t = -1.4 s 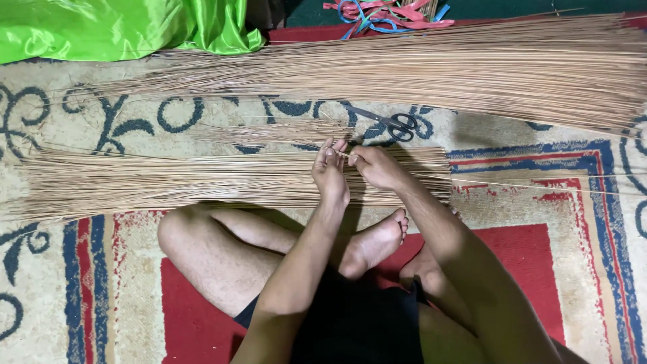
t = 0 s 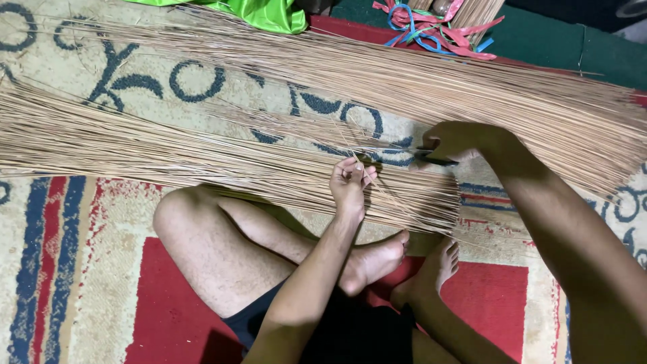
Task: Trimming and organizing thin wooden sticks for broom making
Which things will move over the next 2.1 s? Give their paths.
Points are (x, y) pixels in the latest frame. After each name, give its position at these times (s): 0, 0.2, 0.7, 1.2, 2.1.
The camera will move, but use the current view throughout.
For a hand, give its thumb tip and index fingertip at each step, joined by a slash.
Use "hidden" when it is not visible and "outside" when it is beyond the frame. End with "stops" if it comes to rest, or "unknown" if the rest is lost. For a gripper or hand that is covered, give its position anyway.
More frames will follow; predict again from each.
black-handled scissors: (417, 154) (406, 153) (394, 148) (392, 146) (392, 141)
right hand: (414, 169)/(431, 155) (401, 172)/(424, 158) (391, 168)/(416, 152) (390, 165)/(415, 149) (392, 162)/(412, 147)

